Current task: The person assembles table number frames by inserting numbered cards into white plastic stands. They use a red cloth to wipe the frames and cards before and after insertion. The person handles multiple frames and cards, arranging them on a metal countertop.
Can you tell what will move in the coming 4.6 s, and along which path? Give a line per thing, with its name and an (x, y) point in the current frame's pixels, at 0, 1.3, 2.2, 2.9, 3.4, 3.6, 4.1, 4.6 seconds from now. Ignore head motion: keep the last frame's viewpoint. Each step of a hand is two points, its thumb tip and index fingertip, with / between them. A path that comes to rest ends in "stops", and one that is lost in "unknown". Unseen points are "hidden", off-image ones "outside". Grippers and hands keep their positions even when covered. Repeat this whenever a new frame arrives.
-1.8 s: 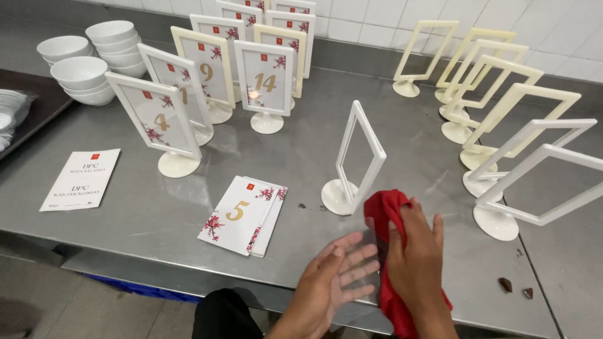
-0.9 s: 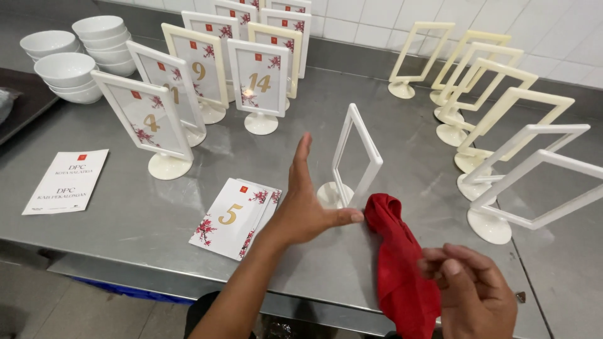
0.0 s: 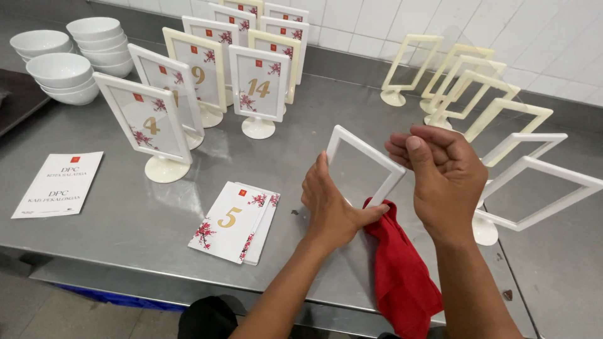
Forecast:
clear plastic sheet: (424, 99) (389, 131) (360, 182) (357, 186) stops
left hand: (389, 210)/(320, 153) (352, 180)/(348, 177) (328, 211)/(327, 207) (334, 208)/(333, 204) (333, 212)/(332, 207) (335, 212)/(333, 208) (335, 213)/(333, 210) (337, 208)/(333, 210)
right hand: (413, 138)/(413, 132) (392, 154)/(390, 139) (393, 175)/(391, 151) (368, 210)/(374, 176) (362, 211)/(359, 198) (366, 204)/(363, 197) (364, 204)/(362, 199) (361, 207)/(362, 201)

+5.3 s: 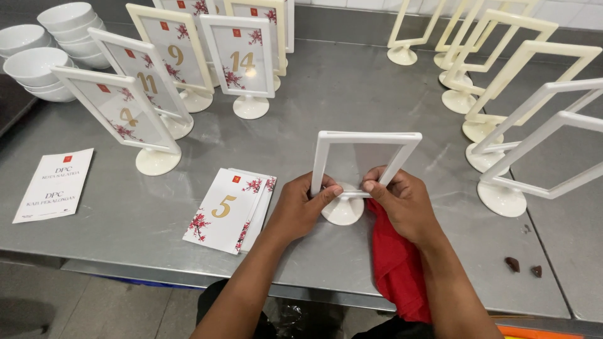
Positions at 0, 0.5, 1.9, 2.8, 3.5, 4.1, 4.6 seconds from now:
white plastic frame stand: (361, 169) (360, 170) (361, 170) (351, 141) (355, 147) stops
red cloth: (396, 259) (396, 259) (396, 259) (393, 248) (409, 250) (435, 255) (400, 288)
number 5 card: (224, 209) (224, 209) (224, 209) (224, 209) (226, 209) (222, 219) (370, 240)
clear plastic sheet: (361, 167) (360, 167) (361, 167) (351, 138) (355, 144) stops
left hand: (339, 188)/(335, 192) (338, 188)/(335, 192) (340, 190)/(337, 192) (330, 166)/(329, 167) (225, 207)/(198, 200) (215, 219)/(218, 212) (377, 223)/(386, 193)
right hand: (368, 181)/(366, 179) (368, 183)/(365, 177) (365, 184)/(365, 179) (361, 235)/(381, 187) (406, 227)/(426, 181) (433, 238)/(446, 178) (400, 259)/(412, 193)

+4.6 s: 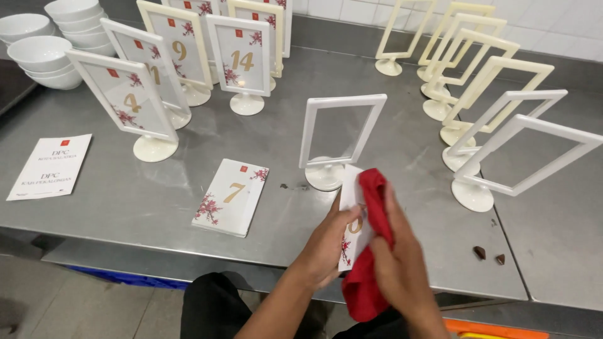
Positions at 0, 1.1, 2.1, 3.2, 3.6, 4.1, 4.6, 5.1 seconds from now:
red cloth: (373, 240) (357, 227) (374, 234) (341, 233) (358, 234) (368, 234) (368, 226) (395, 213)
number 5 card: (352, 221) hidden (363, 228) (373, 224) (351, 184) (335, 229) (344, 232) (347, 202)
left hand: (359, 207)/(369, 183) (338, 205)/(368, 202) (353, 208)/(360, 193) (328, 196)/(369, 194) (317, 188)/(350, 190) (318, 188)/(360, 190) (344, 204)/(362, 200) (335, 176)/(351, 188)
right hand: (379, 241)/(391, 182) (336, 209)/(343, 175) (370, 221)/(380, 190) (326, 242)/(327, 204) (336, 234)/(341, 200) (345, 226)/(353, 194) (359, 200)/(365, 174) (359, 228)/(358, 201)

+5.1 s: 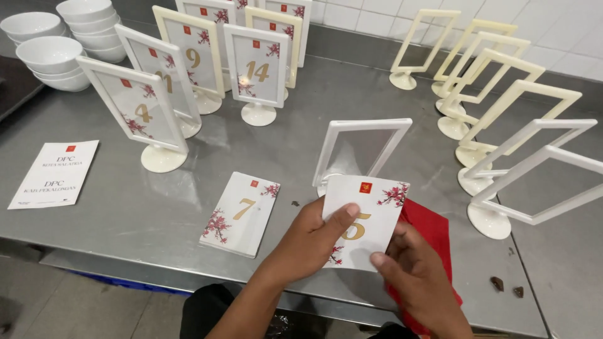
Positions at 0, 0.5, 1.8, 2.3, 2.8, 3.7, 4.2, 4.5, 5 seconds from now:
red cloth: (426, 250) (426, 250) (426, 250) (426, 250) (426, 250) (411, 249) (437, 255) (409, 267) (373, 256)
number 5 card: (360, 224) (477, 76) (393, 104) (376, 112) (354, 157) (358, 159) stops
clear plastic sheet: (241, 213) (241, 213) (241, 213) (241, 213) (241, 213) (242, 212) (255, 219) (352, 254) (366, 235)
left hand: (355, 205)/(369, 216) (358, 148)/(341, 116) (346, 136)/(352, 133) (341, 143)/(337, 163) (333, 175)/(330, 183) (238, 217)/(206, 204) (253, 226)/(242, 227) (354, 256)/(359, 205) (350, 225)/(393, 222)
right hand: (375, 256)/(372, 226) (448, 103)/(450, 101) (391, 118)/(389, 103) (398, 107)/(403, 59) (382, 148)/(377, 117) (379, 251)/(411, 217) (434, 257)/(436, 220) (407, 279)/(423, 218) (356, 242)/(358, 205)

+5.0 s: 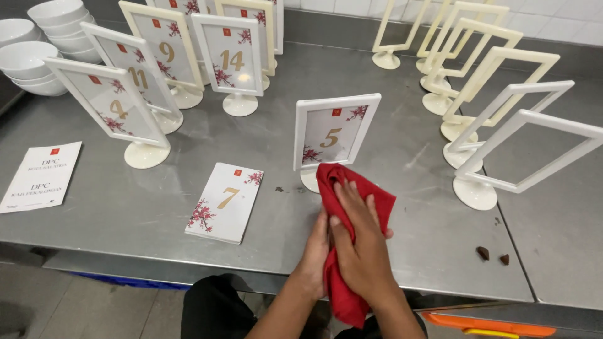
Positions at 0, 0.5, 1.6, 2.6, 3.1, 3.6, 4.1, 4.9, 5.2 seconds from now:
red cloth: (351, 231) (339, 239) (362, 240) (405, 224) (384, 233) (368, 214) (357, 212) (366, 220) (339, 232)
clear plastic sheet: (348, 211) (360, 194) (333, 243) (374, 242) (361, 236) (342, 232) (340, 229) (337, 223) (363, 199)
left hand: (329, 203)/(374, 199) (326, 209)/(372, 205) (324, 205)/(366, 203) (370, 222)/(360, 202) (351, 199)/(385, 187) (327, 194)/(365, 195) (326, 199)/(363, 199) (323, 197)/(373, 197) (327, 213)/(382, 210)
right hand: (335, 219)/(336, 183) (323, 235)/(325, 201) (350, 248)/(358, 214) (415, 212)/(408, 207) (384, 231)/(393, 201) (358, 211)/(357, 182) (338, 211)/(340, 183) (365, 213)/(364, 186) (335, 248)/(337, 215)

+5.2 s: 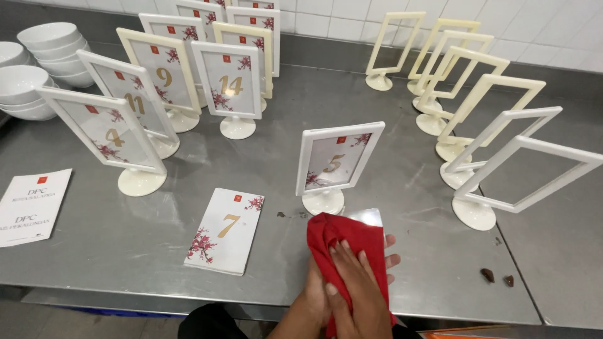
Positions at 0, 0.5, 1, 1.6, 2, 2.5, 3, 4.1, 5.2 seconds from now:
red cloth: (347, 264) (392, 252) stops
clear plastic sheet: (367, 226) (357, 266) (365, 229) (425, 55) (394, 67) (381, 77) (371, 86) (353, 98) (333, 159)
left hand: (329, 239)/(383, 233) (360, 244)/(372, 226) (352, 222)/(370, 211) (318, 138)/(316, 123) (318, 137)/(326, 139) (317, 139)/(324, 142) (314, 140)/(321, 144) (315, 145)/(321, 148) (316, 174)/(320, 172)
right hand: (338, 274)/(339, 239) (394, 230)/(392, 207) (363, 257)/(358, 252) (395, 98)/(396, 91) (378, 103)/(378, 97) (367, 115)/(366, 110) (362, 120)/(359, 115) (373, 97)/(370, 50) (357, 153)/(358, 118)

